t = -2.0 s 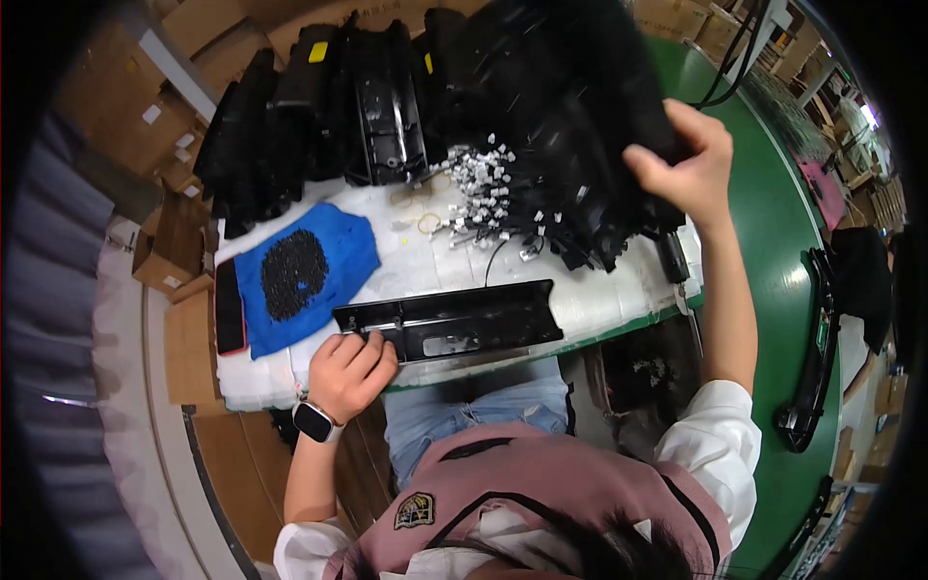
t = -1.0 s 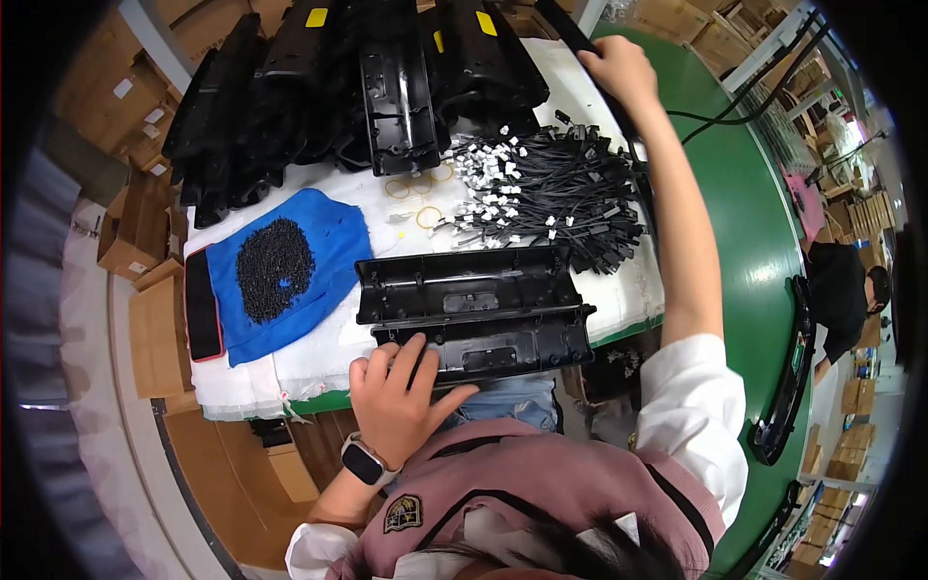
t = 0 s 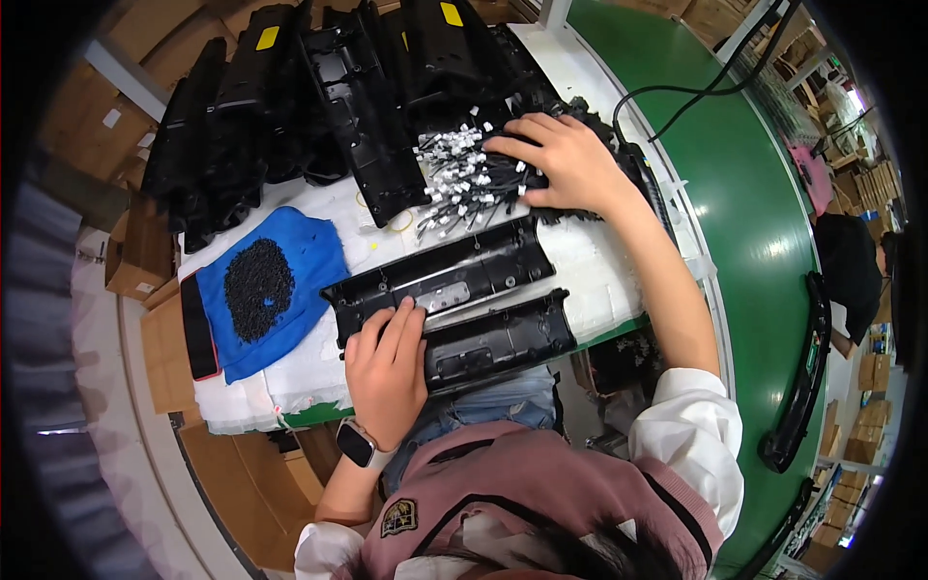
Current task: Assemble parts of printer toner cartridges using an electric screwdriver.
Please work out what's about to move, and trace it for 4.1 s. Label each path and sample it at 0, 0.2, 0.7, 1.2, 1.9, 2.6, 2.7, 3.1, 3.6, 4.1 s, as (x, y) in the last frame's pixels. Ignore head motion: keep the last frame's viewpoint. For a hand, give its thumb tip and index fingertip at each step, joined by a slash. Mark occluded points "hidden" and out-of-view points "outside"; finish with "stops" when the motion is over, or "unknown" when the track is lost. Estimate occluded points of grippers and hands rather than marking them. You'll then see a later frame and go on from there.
black electric screwdriver: (647, 186) (647, 186) (648, 206) (680, 205) (728, 246) (678, 329) (678, 328) (666, 331) (691, 319) (716, 361)
left hand: (418, 343)/(418, 312) (420, 338)/(420, 308) (439, 331)/(423, 294) (254, 295)/(248, 297) (242, 287)/(237, 295) (487, 360)/(499, 339) (486, 361)/(498, 342) (495, 367)/(502, 352) (540, 280)/(545, 248) (568, 168)/(564, 160)
right hand: (531, 190)/(495, 143) (534, 190)/(502, 138) (637, 195)/(658, 172) (667, 175)/(675, 186) (786, 259)/(729, 161) (757, 366)/(756, 287) (754, 364)/(753, 285) (723, 365)/(722, 283) (757, 329)/(743, 264) (746, 375)/(746, 325)

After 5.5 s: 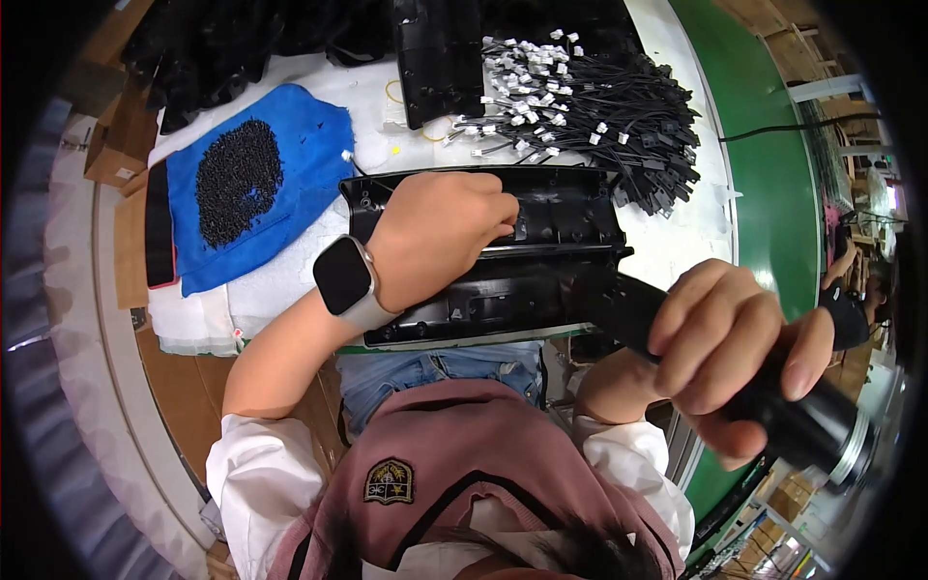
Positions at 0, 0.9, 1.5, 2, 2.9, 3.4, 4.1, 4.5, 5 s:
black electric screwdriver: (721, 370) (628, 300) (623, 306) (607, 306) (680, 386) (675, 366) (672, 352) (657, 341) (657, 337)
black cable with white connector: (380, 183) (394, 196) (394, 196) (396, 195) stops
left hand: (503, 229)/(500, 221) (502, 228)/(495, 224) (498, 225)/(496, 223) (495, 228)/(499, 225) (243, 172)/(232, 173) (233, 160)/(235, 160) (419, 262)/(430, 255) (419, 257)/(427, 254) (418, 271)/(428, 260)
right hand: (732, 465)/(793, 372) (626, 402)/(686, 272) (621, 408)/(682, 272) (577, 381)/(640, 271) (661, 451)/(727, 363) (649, 427)/(722, 315) (764, 501)/(826, 384) (756, 485)/(812, 367) (764, 459)/(808, 339)

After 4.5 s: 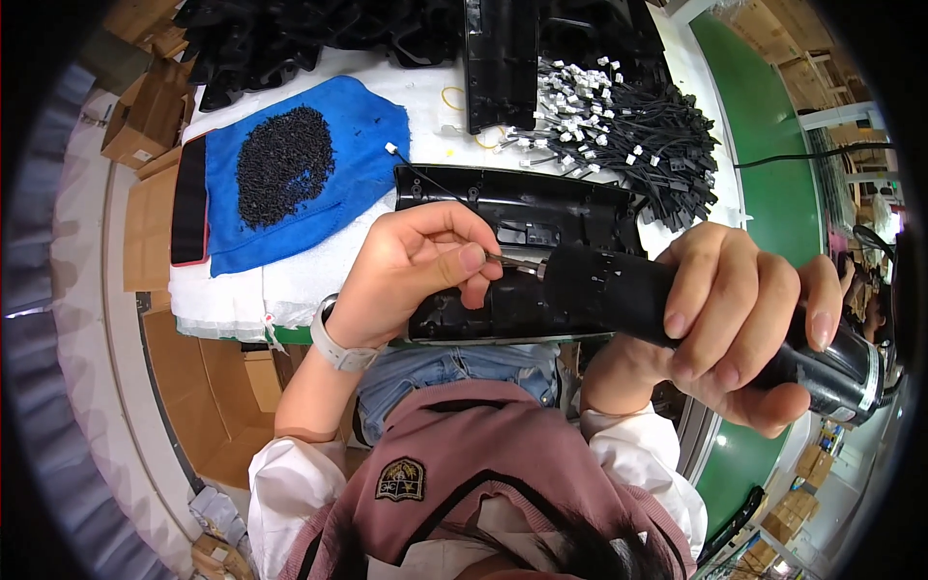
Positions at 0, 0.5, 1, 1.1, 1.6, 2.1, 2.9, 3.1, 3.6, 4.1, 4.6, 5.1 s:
black electric screwdriver: (710, 322) (710, 319) (714, 307) (707, 319) (678, 307) (667, 305) (653, 315) (649, 311) (636, 311) (712, 312) (718, 328) (744, 403)
black cable with white connector: (458, 196) (458, 196) (458, 196) (458, 196) (471, 205) (471, 209) (475, 213) (482, 214) (478, 214) (457, 200) stops
left hand: (488, 250)/(490, 249) (482, 264)/(490, 255) (454, 237)/(454, 229) (444, 222)/(446, 216) (456, 221)/(456, 211) (460, 232)/(464, 221) (463, 233)/(464, 221) (465, 232)/(465, 223) (456, 220)/(464, 217) (497, 300)/(515, 281) (515, 319)/(525, 306) (701, 110)/(689, 104)
right hand: (789, 435)/(823, 336) (793, 413)/(819, 315) (761, 375)/(785, 285) (717, 377)/(755, 288) (668, 368)/(709, 284) (646, 373)/(698, 291) (620, 394)/(673, 287) (609, 395)/(657, 293) (572, 352)/(625, 275) (793, 367)/(801, 313) (785, 378)/(791, 314) (778, 445)/(789, 408)

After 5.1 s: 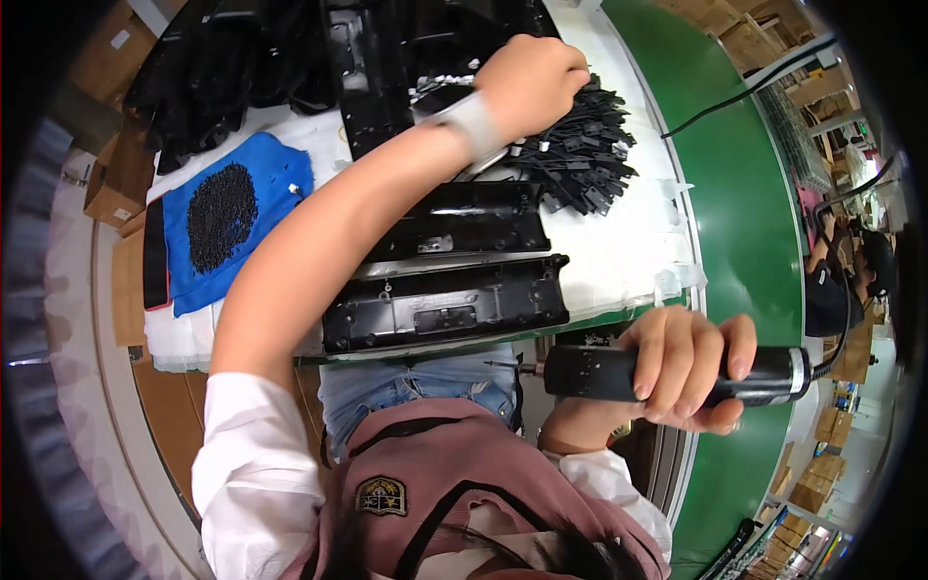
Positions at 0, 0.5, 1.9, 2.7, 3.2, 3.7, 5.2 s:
black electric screwdriver: (676, 374) (701, 384) (671, 371) (667, 373) (661, 384) hidden (542, 402)
left hand: (581, 80)/(572, 79) (586, 103)/(581, 90) (491, 28)/(498, 22) outside unknown
right hand: (735, 418)/(740, 370) (742, 405)/(744, 375) (711, 398)/(715, 357) (704, 399)/(707, 355) (691, 417)/(700, 374) unknown

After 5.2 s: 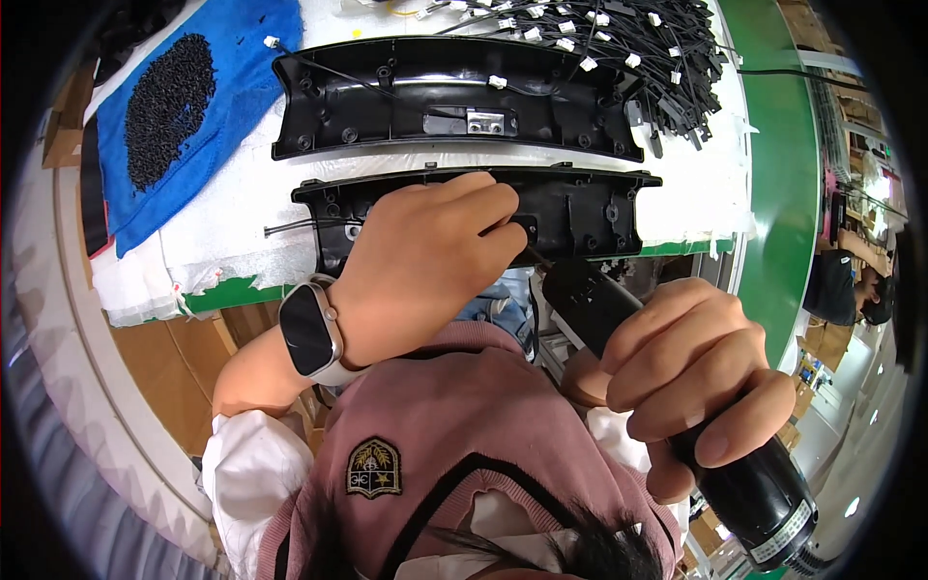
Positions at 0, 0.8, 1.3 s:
left hand: (479, 253)/(495, 243) (476, 250)/(501, 240) (510, 260)/(501, 257)
right hand: (646, 508)/(708, 441) (639, 512)/(706, 445) (618, 481)/(657, 425)

